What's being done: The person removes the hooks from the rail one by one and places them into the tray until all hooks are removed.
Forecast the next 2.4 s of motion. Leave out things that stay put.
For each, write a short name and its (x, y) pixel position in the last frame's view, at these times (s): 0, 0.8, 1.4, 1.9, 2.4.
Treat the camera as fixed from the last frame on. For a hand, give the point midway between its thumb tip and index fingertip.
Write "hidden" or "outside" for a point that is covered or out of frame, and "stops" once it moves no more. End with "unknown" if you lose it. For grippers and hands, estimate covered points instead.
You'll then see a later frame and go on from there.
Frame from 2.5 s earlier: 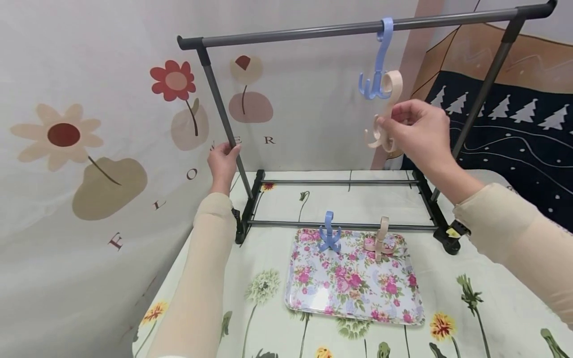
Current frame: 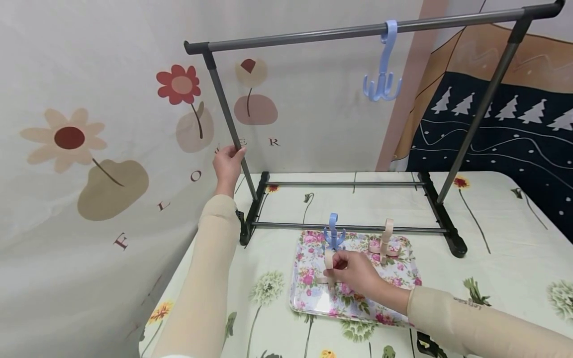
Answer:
right hand: (321, 274) (323, 266) (354, 199) (391, 102) (392, 63)

